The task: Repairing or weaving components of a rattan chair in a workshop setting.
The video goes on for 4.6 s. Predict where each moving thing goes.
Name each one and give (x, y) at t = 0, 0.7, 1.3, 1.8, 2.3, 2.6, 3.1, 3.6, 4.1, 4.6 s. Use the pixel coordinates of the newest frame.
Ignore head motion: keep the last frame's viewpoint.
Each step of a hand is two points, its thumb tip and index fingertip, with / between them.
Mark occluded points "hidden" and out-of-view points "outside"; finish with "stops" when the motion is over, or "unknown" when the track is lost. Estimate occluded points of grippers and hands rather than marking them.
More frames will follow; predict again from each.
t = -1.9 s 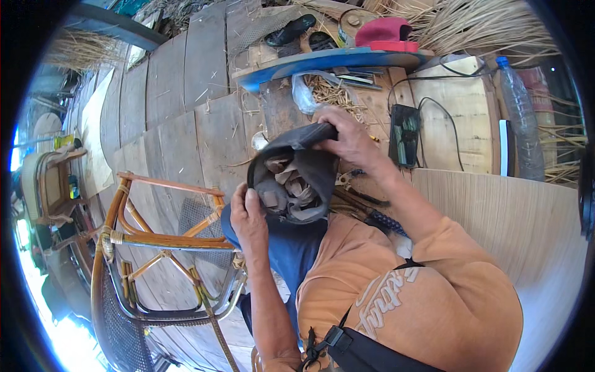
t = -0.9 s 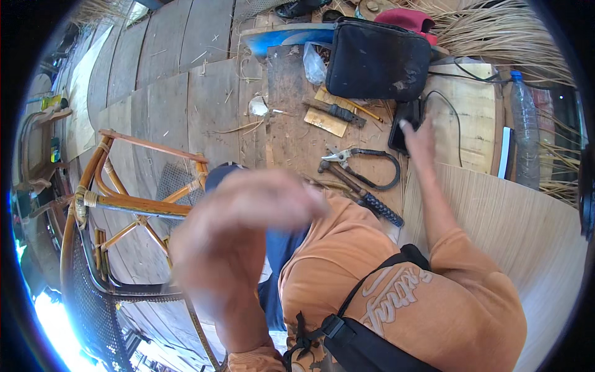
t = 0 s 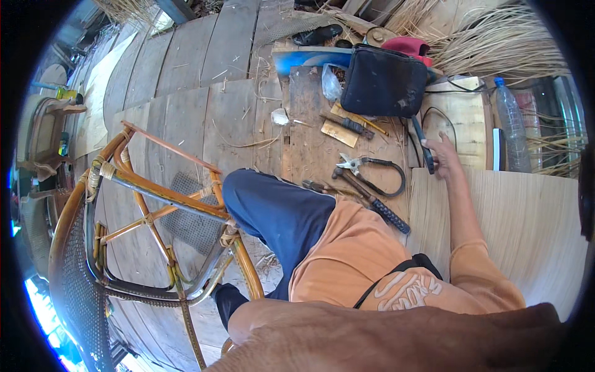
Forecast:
black smartphone: (423, 144) (384, 69) stops
rattan chair: (149, 232) (149, 232) (149, 232) (149, 232) (149, 232) (149, 232) (176, 304) (177, 301) (177, 303) (182, 306)
left hand: (216, 344)/(358, 341) (223, 269)/(254, 253) (234, 307)/(252, 291) (250, 328)/(263, 313) (267, 321)/(275, 317) (216, 290)/(221, 287) (226, 275)/(229, 270) stops
right hand: (423, 145)/(440, 137) (397, 95)/(387, 68) (403, 97)/(395, 73) (366, 199)/(362, 172) (319, 171)/(311, 153) (183, 195)/(178, 171) (174, 190)/(180, 179) (174, 189)/(179, 184) (175, 188)/(181, 184) (176, 185)/(183, 177)

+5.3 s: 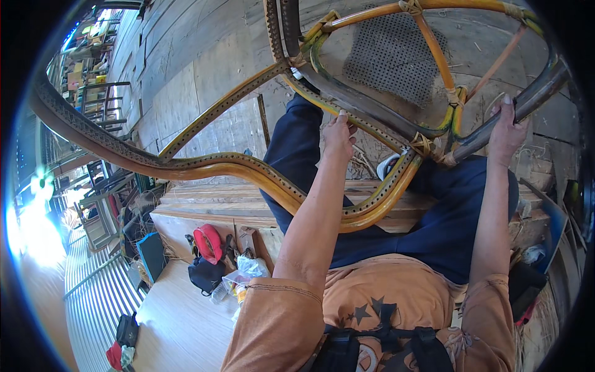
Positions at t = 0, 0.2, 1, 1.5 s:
left hand: (342, 112)/(347, 115) (342, 111)/(348, 115) (304, 113)/(298, 106) (135, 144)/(127, 154)

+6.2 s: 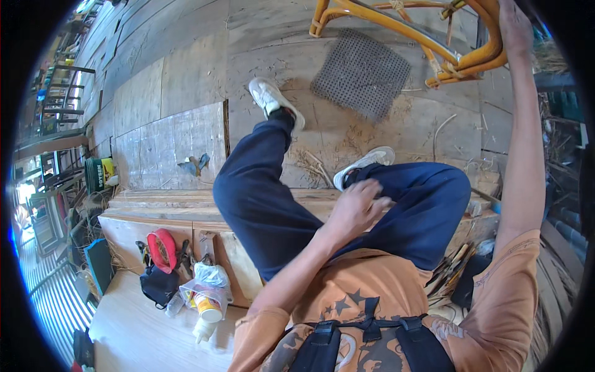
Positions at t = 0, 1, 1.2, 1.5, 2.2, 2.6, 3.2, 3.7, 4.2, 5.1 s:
rattan chair: (437, 37) outside outside outside outside outside outside outside stops
square piece of woven cane mesh: (361, 74) (362, 85) (387, 112) (404, 128) (511, 134) (518, 136) stops
left hand: (388, 201)/(385, 188) (370, 128)/(373, 129) (393, 154)/(396, 156) (408, 151)/(409, 168) (363, 156)/(360, 162) (484, 184)/(497, 247) outside/(372, 1) (401, 8)/(404, 16) stops

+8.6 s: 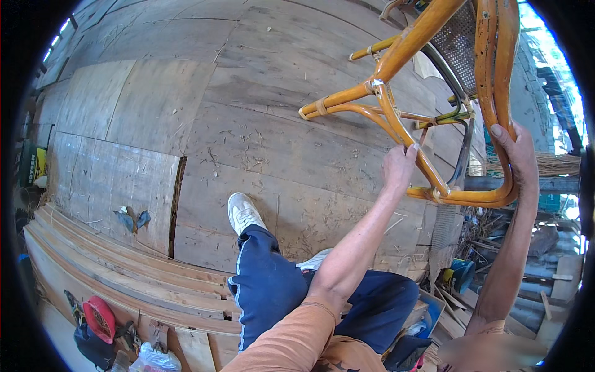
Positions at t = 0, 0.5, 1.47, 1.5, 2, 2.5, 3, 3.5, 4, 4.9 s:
rattan chair: (430, 99) (433, 111) (441, 100) (440, 99) (439, 98) (440, 96) (440, 99) (496, 175) (386, 179) (350, 177)
left hand: (413, 146)/(408, 154) (414, 158)/(406, 166) (401, 163)/(413, 143) (402, 162)/(412, 142) (412, 161)/(416, 146) (413, 159)/(418, 145) (420, 164)/(419, 151) (385, 189)/(370, 190) (338, 209)/(345, 214) (310, 208)/(311, 207)
right hand: (491, 123)/(493, 127) (496, 125)/(495, 120) (405, 292)/(410, 289) (405, 292)/(410, 289) (406, 290)/(409, 288) (408, 290)/(410, 288) (497, 226)/(505, 215) (507, 198)/(508, 181) (384, 326)/(403, 310) (353, 336)/(366, 324)

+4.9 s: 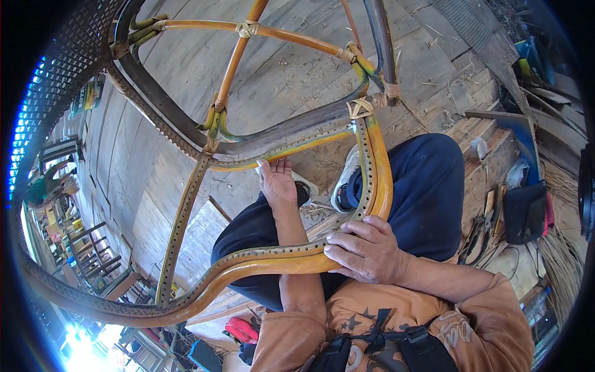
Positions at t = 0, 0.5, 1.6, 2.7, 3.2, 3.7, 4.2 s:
rattan chair: (214, 139) (216, 136) (214, 140) (212, 139) (216, 137) (216, 136) (235, 111)

